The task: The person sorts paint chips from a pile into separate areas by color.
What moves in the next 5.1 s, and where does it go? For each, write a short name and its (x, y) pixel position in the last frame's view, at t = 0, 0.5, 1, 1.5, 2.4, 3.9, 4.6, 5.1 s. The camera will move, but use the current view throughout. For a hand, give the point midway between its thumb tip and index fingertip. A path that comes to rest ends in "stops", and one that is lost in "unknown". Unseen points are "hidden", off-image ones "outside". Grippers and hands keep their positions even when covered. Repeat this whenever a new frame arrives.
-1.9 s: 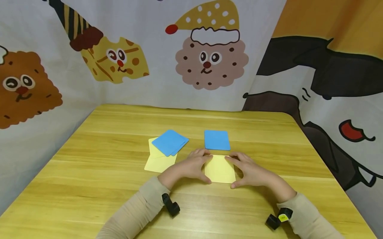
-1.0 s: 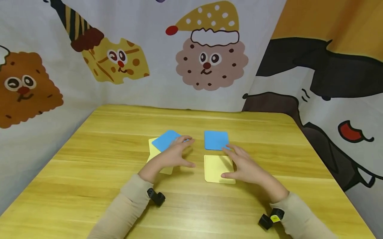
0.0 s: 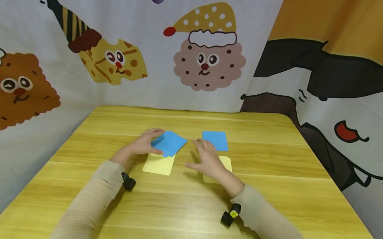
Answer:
blue paint chip: (168, 143) (168, 143) (168, 143) (168, 143) (167, 143) (169, 145) (182, 142) (198, 140)
left hand: (164, 142) (164, 140) (166, 141) (167, 143) (167, 145) (168, 144) (181, 141) (196, 139)
right hand: (189, 152) (175, 149) (171, 147) (172, 147) (172, 147) (175, 146) (190, 144) (207, 141)

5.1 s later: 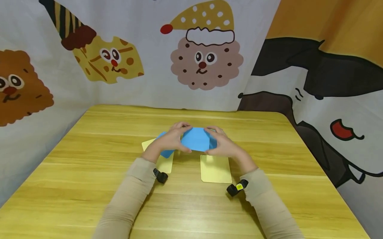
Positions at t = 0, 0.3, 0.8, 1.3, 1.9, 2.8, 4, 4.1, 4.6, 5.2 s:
blue paint chip: (196, 139) (203, 138) (211, 137) (212, 138) stops
left hand: (194, 138) (201, 137) (209, 136) (210, 138) (210, 140) (209, 135) (180, 134) (176, 135) (163, 140) (162, 142)
right hand: (205, 140) (213, 139) (220, 138) (222, 140) (221, 141) (221, 138) (201, 139) (198, 140) (183, 143) (171, 146)

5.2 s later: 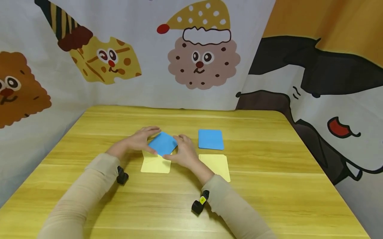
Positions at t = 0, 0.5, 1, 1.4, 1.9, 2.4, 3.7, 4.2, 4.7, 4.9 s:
blue paint chip: (163, 144) (162, 144) (163, 145) (163, 145) (164, 144) (170, 142) (203, 136) (209, 137) stops
left hand: (160, 142) (161, 143) (162, 144) (163, 145) (163, 143) (168, 141) (199, 135) (206, 137) (209, 138) (209, 138)
right hand: (169, 146) (166, 147) (168, 148) (169, 147) (171, 145) (177, 143) (209, 137) (215, 138) (218, 139) (218, 140)

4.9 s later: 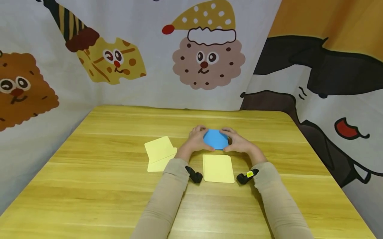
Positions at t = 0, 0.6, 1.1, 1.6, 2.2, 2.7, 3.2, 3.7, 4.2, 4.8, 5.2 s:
left hand: (213, 139) (214, 138) (210, 137) (205, 137) (187, 138) (170, 144) (157, 146) (154, 151) stops
right hand: (222, 140) (222, 140) (220, 140) (212, 139) (198, 144) (184, 147) (170, 149) (165, 148) stops

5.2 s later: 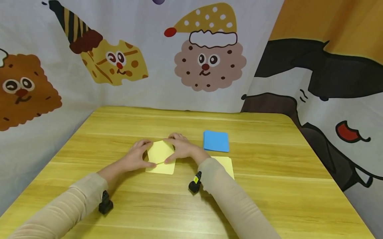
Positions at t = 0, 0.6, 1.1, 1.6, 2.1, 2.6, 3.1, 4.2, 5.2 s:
yellow paint chip: (160, 152) (166, 149) (178, 147) (194, 152) (208, 160) (218, 166) stops
left hand: (155, 154) (159, 150) (171, 148) (187, 152) (202, 160) (212, 166) (214, 170) (210, 166) (170, 159)
right hand: (164, 150) (169, 147) (182, 147) (200, 152) (214, 160) (223, 168) (224, 170) (221, 167) (191, 163)

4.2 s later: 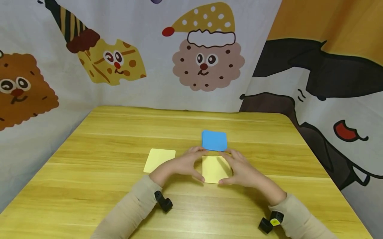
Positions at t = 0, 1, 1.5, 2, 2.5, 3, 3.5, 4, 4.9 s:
yellow paint chip: (159, 161) (159, 161) (159, 161) (159, 161) (159, 162) (159, 163) (159, 163) (158, 162) (173, 162)
left hand: (208, 166) (169, 159) (156, 160) (154, 161) (155, 162) (156, 163) (156, 163) (157, 162) (171, 162)
right hand: (219, 167) (189, 163) (173, 162) (167, 164) (167, 165) (166, 165) (166, 164) (166, 164) (181, 162)

